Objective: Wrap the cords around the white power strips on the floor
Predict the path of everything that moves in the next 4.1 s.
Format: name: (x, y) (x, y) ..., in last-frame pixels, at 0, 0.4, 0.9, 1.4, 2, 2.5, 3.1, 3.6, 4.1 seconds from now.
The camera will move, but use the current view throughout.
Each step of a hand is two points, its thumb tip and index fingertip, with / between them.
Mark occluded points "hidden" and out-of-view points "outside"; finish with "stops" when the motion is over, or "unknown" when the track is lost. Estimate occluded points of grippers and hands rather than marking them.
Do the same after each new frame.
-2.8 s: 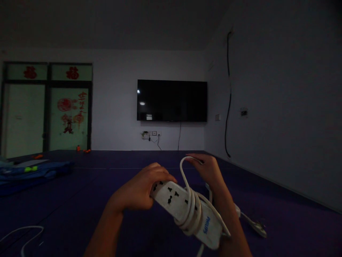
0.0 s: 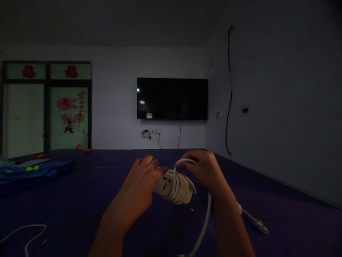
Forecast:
white Philips power strip with cord: (174, 186) (176, 203) (179, 172) (167, 152) (141, 143) (148, 147) (182, 185) (191, 187) (174, 150)
left hand: (144, 184)/(170, 172) (143, 194)/(170, 184) (159, 180)/(167, 160) (151, 169)/(153, 149) (134, 160)/(129, 145) unknown
right hand: (178, 161)/(180, 165) (175, 166)/(181, 170) (168, 158)/(166, 156) (165, 162)/(161, 167) (162, 167)/(162, 173) (165, 165)/(164, 166) (183, 164)/(183, 163) (182, 159)/(178, 157) (164, 165)/(161, 168)

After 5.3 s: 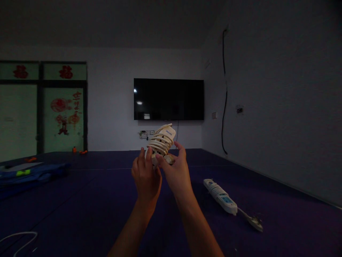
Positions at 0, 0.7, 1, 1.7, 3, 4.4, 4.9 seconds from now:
white Philips power strip with cord: (161, 144) (167, 140) (169, 144) (187, 186) (203, 194) stops
left hand: (156, 163)/(151, 148) (163, 168)/(164, 160) (168, 172)/(170, 165) (190, 208)/(185, 189) (223, 233)/(218, 209) (193, 204)/(190, 195) (154, 187)/(153, 184)
right hand: (158, 155)/(172, 142) (162, 150)/(183, 136) (163, 153)/(186, 140) (184, 182)/(190, 174) (203, 194)/(206, 187) (192, 163)/(193, 164) (154, 193)/(150, 189)

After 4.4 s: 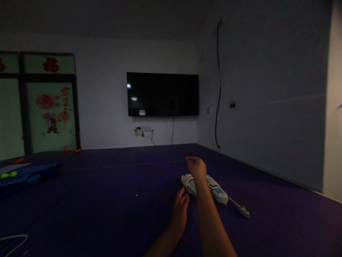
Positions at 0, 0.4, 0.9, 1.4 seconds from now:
left hand: (187, 196)/(185, 188) (150, 182)/(149, 180) (153, 186)/(151, 184) (153, 186)/(152, 185)
right hand: (187, 158)/(187, 159) (149, 188)/(145, 185) (151, 192)/(146, 191) (150, 192)/(146, 193)

